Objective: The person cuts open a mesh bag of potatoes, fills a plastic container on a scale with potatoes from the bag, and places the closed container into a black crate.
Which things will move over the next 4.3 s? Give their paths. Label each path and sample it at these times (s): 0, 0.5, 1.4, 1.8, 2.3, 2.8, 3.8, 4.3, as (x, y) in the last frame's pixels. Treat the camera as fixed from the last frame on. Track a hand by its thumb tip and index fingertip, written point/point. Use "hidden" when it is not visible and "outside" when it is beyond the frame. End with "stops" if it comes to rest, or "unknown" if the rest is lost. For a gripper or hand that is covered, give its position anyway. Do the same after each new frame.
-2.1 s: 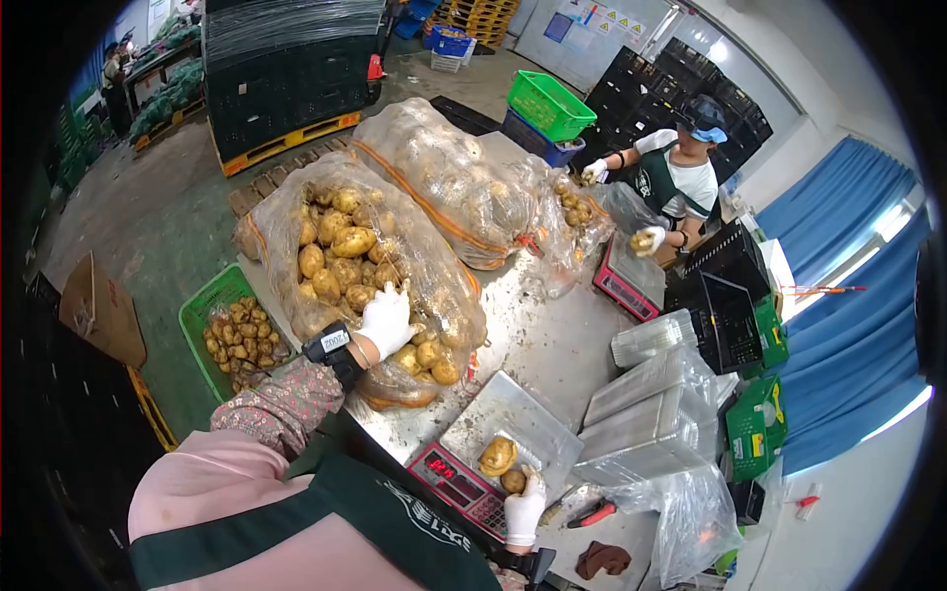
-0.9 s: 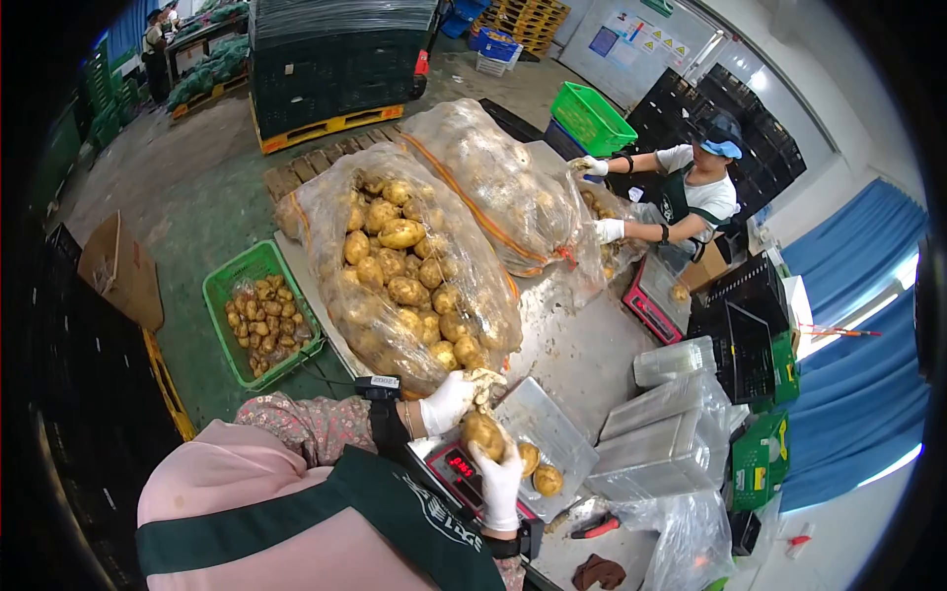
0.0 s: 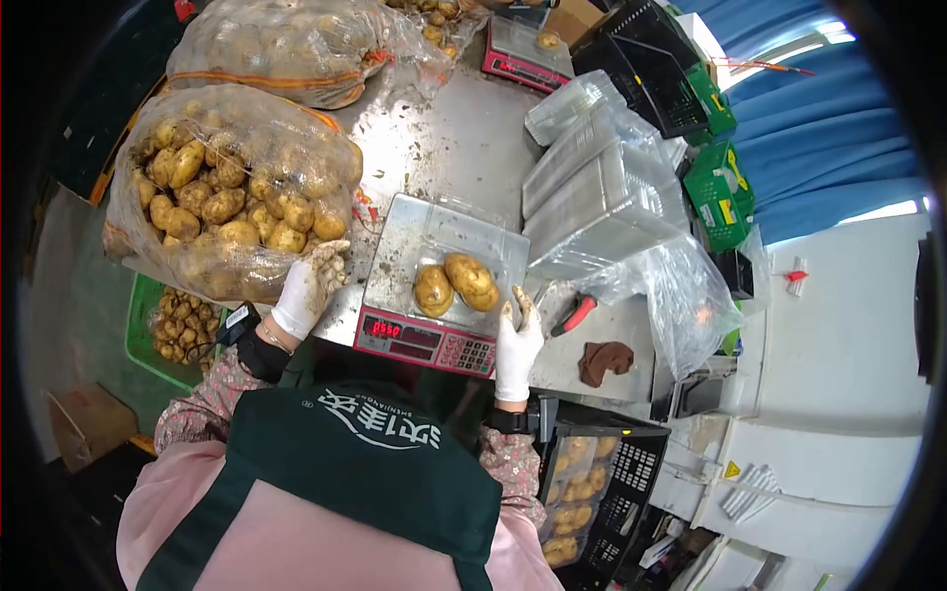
clear plastic container: (453, 281) (453, 281) (455, 285) (456, 285) (486, 318) (579, 474) (547, 533) hidden
clear plastic container: hidden hidden hidden hidden hidden hidden (669, 160) (477, 274)
oval yellow potato: (432, 290) (432, 290) (431, 280) (432, 280) (481, 288) (601, 446) hidden hidden
small potato: (482, 297) (483, 290) (483, 277) (483, 278) (521, 336) (567, 500) hidden hidden
oblong potato: (466, 273) (476, 280) (471, 303) (471, 303) (494, 357) (557, 487) hidden hidden
left hand: (325, 251)/(345, 247) (403, 262)/(411, 249) (415, 288)/(402, 254) (406, 302)/(406, 302) (428, 293)/(442, 276) (638, 377)/(649, 355) (660, 144)/(651, 142) (449, 306)/(448, 296)
right hand: (506, 309)/(518, 292) (464, 291)/(494, 260) (512, 329)/(507, 321) (496, 332)/(491, 327) (531, 397)/(511, 387) (601, 499)/(596, 474) (572, 516)/(574, 521) (587, 426)/(602, 413)

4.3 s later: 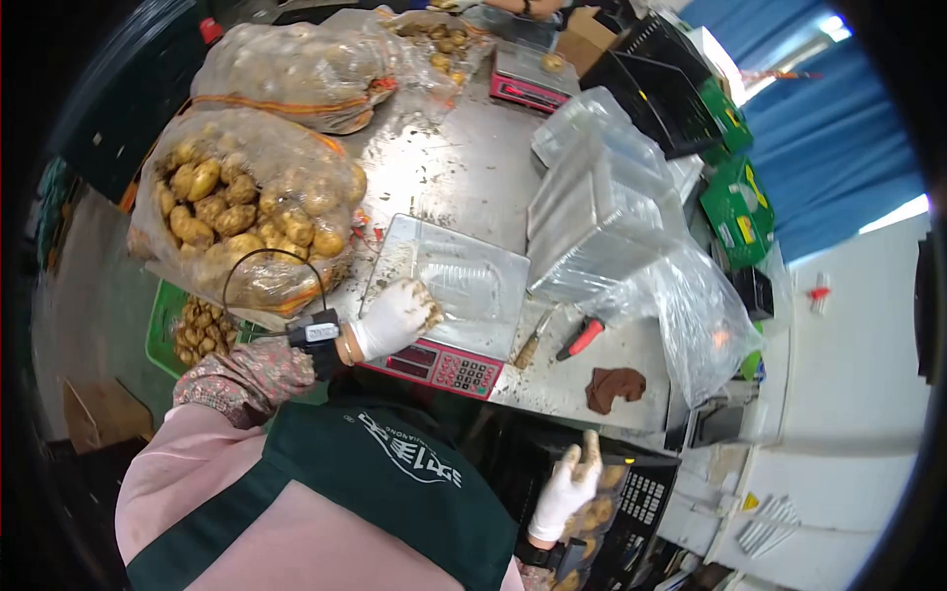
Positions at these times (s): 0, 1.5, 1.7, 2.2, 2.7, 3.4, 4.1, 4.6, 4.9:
mesh bag of potatoes: (244, 207) (244, 207) (244, 207) (186, 223) (214, 212) (244, 206) stops
clear plastic container: (459, 288) (443, 314) (433, 313) stops
large round potato: hidden hidden hidden (238, 264) (238, 264) (238, 264) (238, 270) (238, 276) (273, 304)
left hand: (434, 320)/(433, 310) (210, 287)/(205, 260) (224, 281)/(217, 250) (237, 322)/(234, 307) (245, 330)/(246, 312) (194, 365)/(185, 348) (246, 274)/(256, 245) (233, 266)/(242, 246) (263, 296)/(269, 271)
right hand: (574, 450)/(591, 437) (403, 348)/(426, 306) (345, 327)/(353, 297) (293, 295)/(296, 279) (298, 296)/(303, 290) (323, 319)/(324, 308) (306, 314)/(303, 302) (278, 308)/(280, 300) (282, 288)/(275, 287)

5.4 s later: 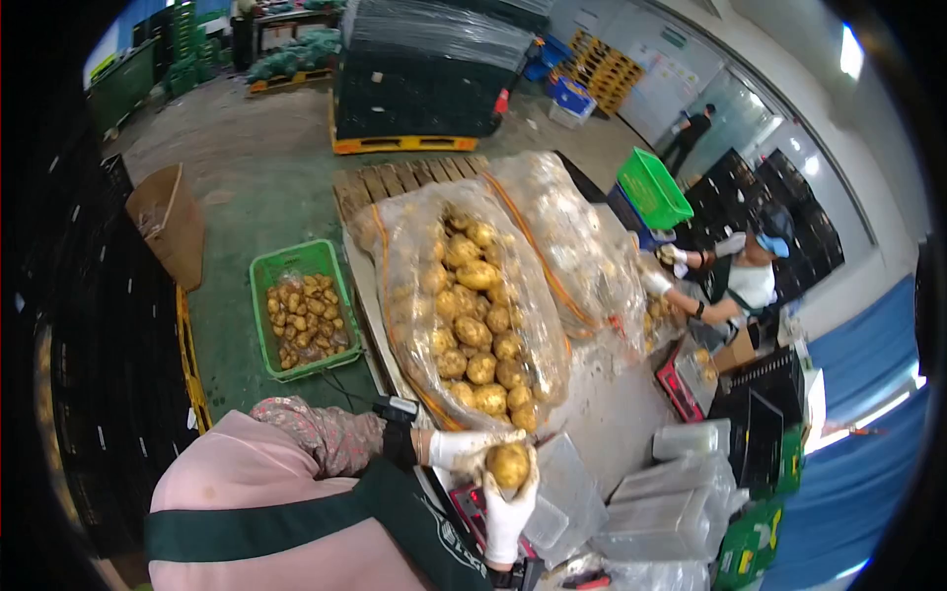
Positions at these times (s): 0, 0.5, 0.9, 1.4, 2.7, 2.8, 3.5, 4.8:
large round potato: (507, 465) (506, 470) (550, 512) (538, 503) stops
small potato: hidden hidden hidden (471, 398) (582, 509) (574, 510) (575, 515) hidden
oblong potato: hidden hidden hidden hidden hidden hidden (482, 413) (576, 506)
left hand: (519, 447)/(526, 467) (513, 493)/(530, 461) (480, 390)/(487, 387) (467, 413)/(459, 388) (480, 413)/(479, 384) (480, 415)/(482, 380) (481, 400)/(488, 386) (525, 459)/(525, 465)
right hand: (489, 474)/(531, 452) (484, 485)/(534, 465) (538, 505)/(561, 515) (546, 498)/(570, 504) (575, 500)/(591, 510) (572, 506)/(589, 515) (545, 493)/(558, 487) (568, 503)/(586, 497)

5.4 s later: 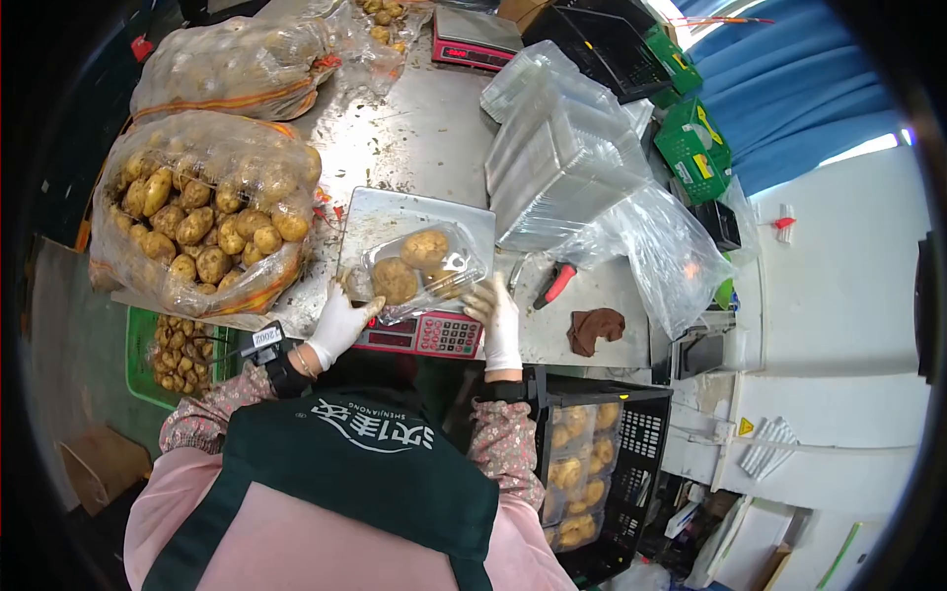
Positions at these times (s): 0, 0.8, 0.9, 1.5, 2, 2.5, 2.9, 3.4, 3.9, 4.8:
clear plastic container: (419, 270) (414, 261) (412, 260) (411, 276) (420, 281) (414, 280) (413, 279) (418, 293) (409, 281) (396, 264)
large round potato: (394, 281) (393, 277) (393, 277) (399, 296) (401, 296) (400, 300) (399, 295) (399, 300) (390, 285) hidden
small potato: (442, 282) (441, 286) (440, 287) (439, 290) (444, 289) (441, 295) (437, 297) (431, 298) (425, 299) hidden
oblong potato: (425, 248) (425, 245) (426, 249) (422, 260) (422, 261) (422, 264) (427, 261) (424, 271) (421, 262) hidden
left hand: (380, 298)/(361, 272) (345, 231)/(362, 217) (345, 232)/(362, 221) (339, 233)/(357, 229) (394, 309)/(389, 281) (382, 309)/(381, 276) (381, 306)/(384, 291) (402, 317)/(380, 274) (379, 308)/(380, 314) (348, 259)/(354, 255)
right hand: (495, 280)/(486, 279) (417, 264)/(426, 249) (421, 265)/(436, 240) (451, 307)/(451, 284) (475, 281)/(470, 277) (432, 308)/(447, 288) (427, 282)/(427, 253) (476, 287)/(475, 280) (466, 303)/(467, 286) (436, 321)/(434, 312)

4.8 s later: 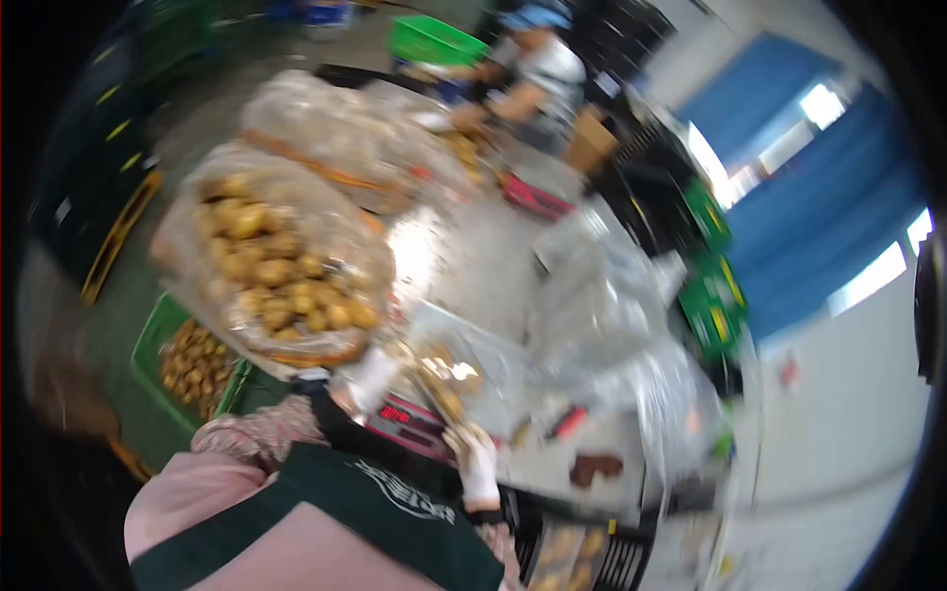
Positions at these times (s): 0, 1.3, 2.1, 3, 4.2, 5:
clear plastic container: (447, 377) outside hidden hidden hidden hidden
clear plastic container: hidden hidden (611, 287) (455, 389) stops
left hand: (411, 361)/(417, 359) (615, 311)/(610, 298) (613, 315)/(613, 303) (317, 323)/(309, 304) (251, 298)/(254, 275) (304, 298)/(324, 304)
right hand: (466, 433)/(465, 425) outside (592, 580)/(612, 577) (477, 427)/(484, 412) (348, 374)/(347, 359) (334, 354)/(340, 336)

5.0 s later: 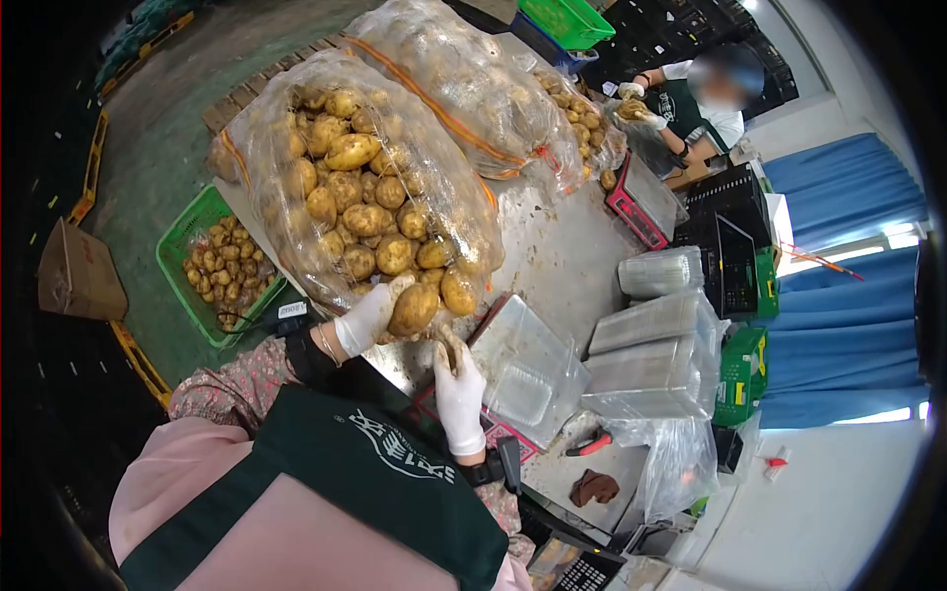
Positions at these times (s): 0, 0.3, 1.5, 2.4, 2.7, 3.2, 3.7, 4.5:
oval brown potato: (413, 309) (433, 351) (514, 394) stops
round brown potato: hidden hidden (425, 322) (432, 344) (429, 346) (464, 361) (472, 387) (445, 395)
large oblong potato: hidden hidden hidden hidden hidden hidden (387, 230) (440, 337)
left hand: (411, 275)/(430, 287) (427, 322)/(429, 325) (432, 306)/(443, 301) (443, 347)/(437, 330) (425, 318)/(423, 325) (387, 248)/(397, 216) (385, 242)/(380, 216) (452, 306)/(454, 318)
right hand: (435, 351)/(444, 331) (442, 344)/(435, 335) (438, 363)/(465, 336) (408, 366)/(440, 331) (408, 364)/(440, 331) (476, 361)/(471, 346) (502, 376)/(479, 367) (469, 356)/(440, 361)

